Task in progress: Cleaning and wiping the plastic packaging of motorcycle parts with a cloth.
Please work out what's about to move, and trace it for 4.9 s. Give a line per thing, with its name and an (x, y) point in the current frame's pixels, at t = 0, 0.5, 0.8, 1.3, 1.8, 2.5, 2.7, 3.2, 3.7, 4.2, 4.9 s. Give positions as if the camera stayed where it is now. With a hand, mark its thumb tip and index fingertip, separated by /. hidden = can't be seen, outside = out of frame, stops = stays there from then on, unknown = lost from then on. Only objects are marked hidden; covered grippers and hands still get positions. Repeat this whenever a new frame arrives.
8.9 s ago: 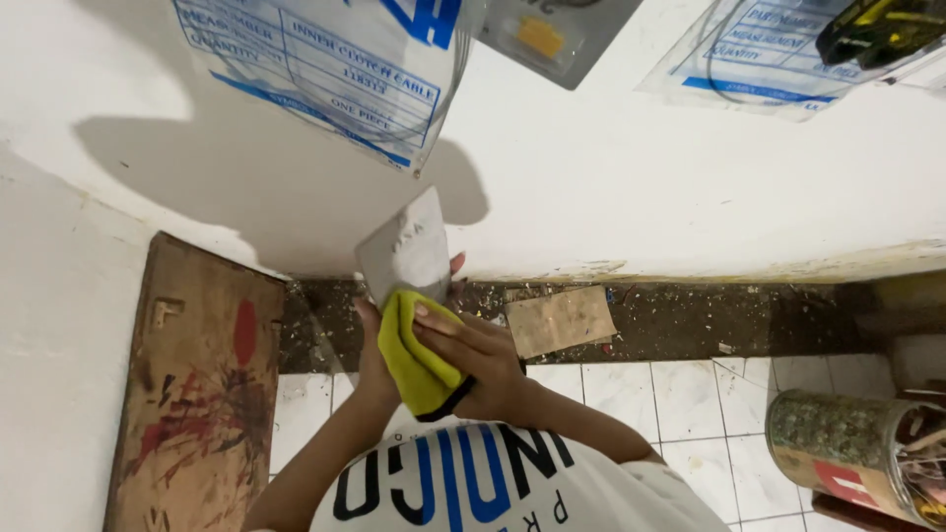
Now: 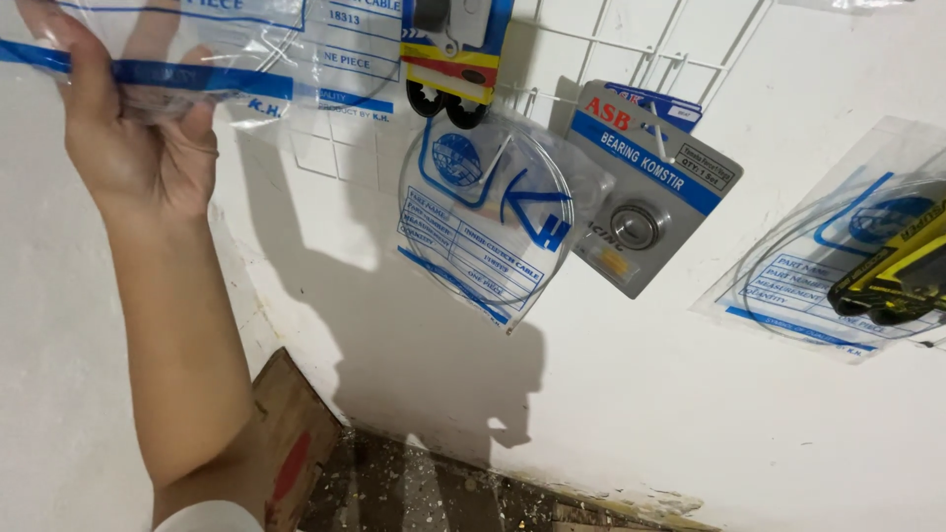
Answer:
yellow cloth with black trim: hidden hidden hidden (562, 476) (596, 458) (667, 500) (701, 509) (753, 527) (726, 523) (805, 482) (624, 482)
clear bag with coiled clutch cable: (155, 52) (98, 46) (63, 43) (385, 203) (539, 360) (599, 413) (627, 431) (667, 447) (636, 455) (641, 416) (629, 399)

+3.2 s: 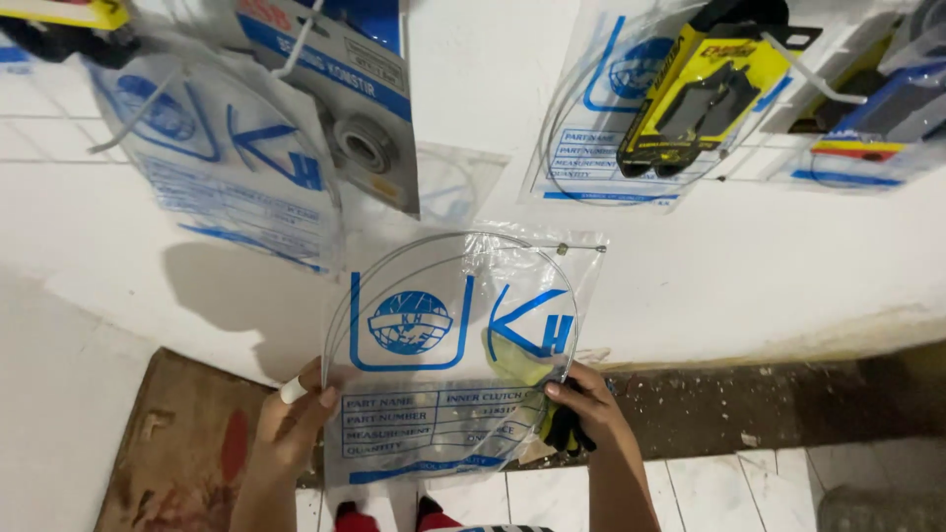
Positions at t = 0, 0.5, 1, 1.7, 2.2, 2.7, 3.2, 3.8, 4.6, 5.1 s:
yellow cloth with black trim: (541, 390) (519, 396) (561, 338) (328, 421) (327, 430) (302, 436) (328, 363) (306, 409) (354, 368) (367, 375)
clear bag with coiled clutch cable: (451, 352) (412, 372) (390, 338) (388, 324) (367, 326) (377, 328) (422, 328) (406, 329) (392, 353) (401, 355)
left hand: (328, 391)/(339, 365) (294, 400)/(322, 365) (260, 378)/(294, 338) (280, 400)/(316, 371) (264, 406)/(304, 349) (270, 402)/(316, 355) (333, 414)/(361, 397) (360, 432)/(364, 411) (339, 424)/(363, 408) (334, 435)/(350, 425)
right hand: (548, 387)/(536, 364) (521, 388)/(510, 363) (554, 347)/(584, 304) (359, 452)/(356, 402) (355, 467)/(349, 408) (342, 477)/(333, 419) (362, 409)/(358, 364) (356, 443)/(351, 384) (385, 401)/(382, 351) (395, 390)/(396, 347)

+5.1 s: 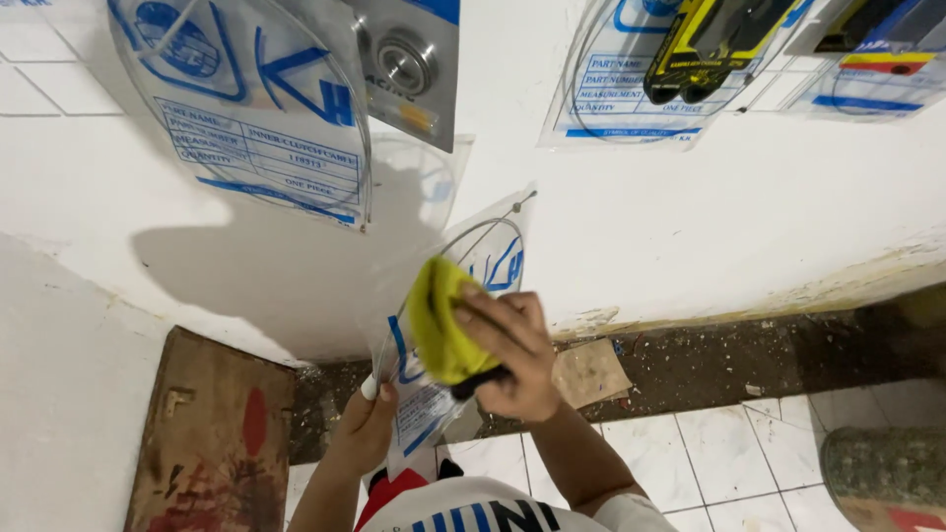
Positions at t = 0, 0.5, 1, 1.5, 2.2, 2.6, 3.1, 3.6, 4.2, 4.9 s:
yellow cloth with black trim: (448, 325) (515, 268) (516, 257) (499, 268) (482, 303) (463, 285) (424, 361) (404, 365) (375, 441) (383, 416)
clear bag with coiled clutch cable: (448, 318) (443, 337) (436, 331) (430, 313) (376, 286) (409, 303) (423, 299) (383, 281) (362, 269) (287, 269)
left hand: (388, 393)/(400, 385) (379, 402)/(398, 375) (371, 389)/(405, 354) (349, 383)/(400, 338) (303, 380)/(347, 314) (338, 381)/(375, 325) (339, 398)/(373, 354) (326, 396)/(347, 337) (225, 441)/(324, 329) (253, 395)/(272, 326)
right hand: (473, 340)/(477, 298) (519, 295)/(515, 255) (514, 296)/(523, 257) (495, 313)/(501, 273) (487, 324)/(490, 294) (461, 324)/(465, 277) (421, 386)/(441, 342) (400, 402)/(407, 370) (377, 454)/(376, 421) (376, 459)/(384, 408)

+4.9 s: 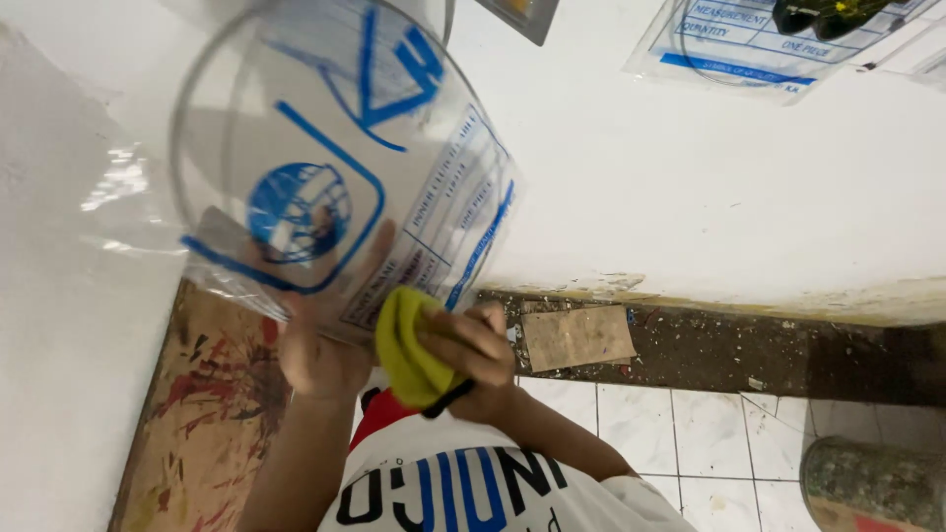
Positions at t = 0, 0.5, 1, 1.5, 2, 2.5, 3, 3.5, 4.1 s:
yellow cloth with black trim: (415, 349) (512, 312) (478, 332) (467, 353) (515, 304) (551, 273) (557, 249) (559, 243) (526, 250)
clear bag with coiled clutch cable: (343, 170) (300, 163) (316, 165) (326, 176) (337, 191) (360, 199) (381, 213) (395, 223) (421, 232)
left hand: (289, 303)/(317, 231) (217, 316)/(265, 226) (224, 322)/(267, 238) (226, 329)/(268, 246) (232, 331)/(278, 252) (247, 325)/(316, 250) (268, 320)/(330, 254) (282, 320)/(339, 274) (308, 306)/(378, 263)
right hand: (401, 389)/(419, 342) (488, 323)/(508, 295) (487, 324)/(499, 304) (477, 373)/(489, 329) (518, 343)/(535, 291) (548, 311)/(567, 268) (549, 280)/(568, 244) (549, 273)/(572, 235) (539, 291)/(556, 242)

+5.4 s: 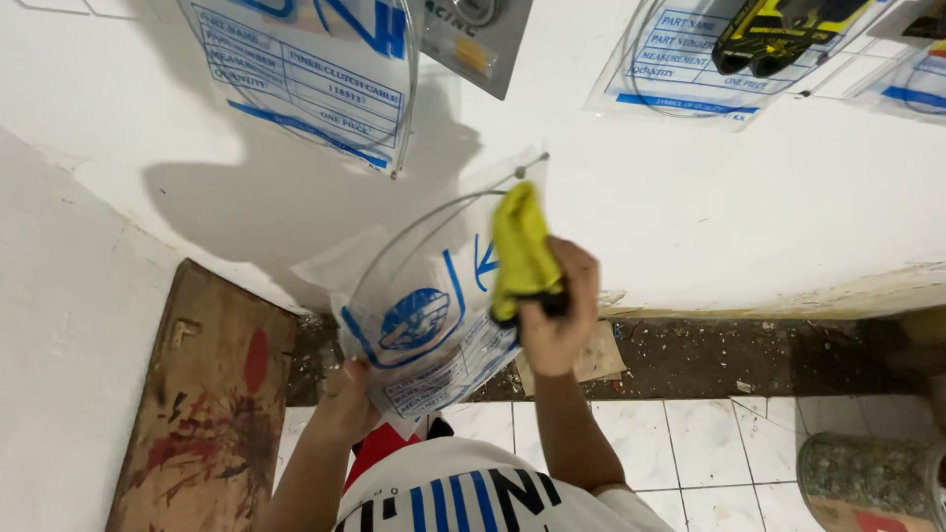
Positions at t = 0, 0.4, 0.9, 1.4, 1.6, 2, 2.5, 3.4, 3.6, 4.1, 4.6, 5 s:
yellow cloth with black trim: (522, 254) (529, 254) (503, 265) (492, 287) (396, 393) (458, 303) (459, 307) (496, 272) (422, 356) (428, 362) (438, 367) (438, 335)
clear bag with coiled clutch cable: (436, 296) (438, 302) (419, 296) (430, 284) (426, 260) (445, 279) (446, 278) (417, 280) (403, 267) (414, 276) (420, 288) (424, 299)
left hand: (348, 360)/(402, 335) (356, 354)/(411, 343) (347, 365)/(406, 332) (369, 345)/(413, 327) (356, 349)/(409, 318) (376, 352)/(416, 328) (360, 353)/(399, 324) (338, 353)/(389, 313) (317, 350)/(374, 311) (322, 351)/(380, 316) (330, 360)/(380, 326) (342, 367)/(397, 333)
right hand: (514, 294)/(537, 252) (528, 282)/(546, 251) (499, 298)/(509, 266) (487, 323)/(498, 287) (457, 362)/(453, 348) (464, 349)/(476, 301) (462, 340)/(471, 305) (495, 303)/(501, 270) (437, 354)/(451, 327) (454, 353)/(457, 331) (451, 365)/(459, 339) (453, 341)/(465, 314)

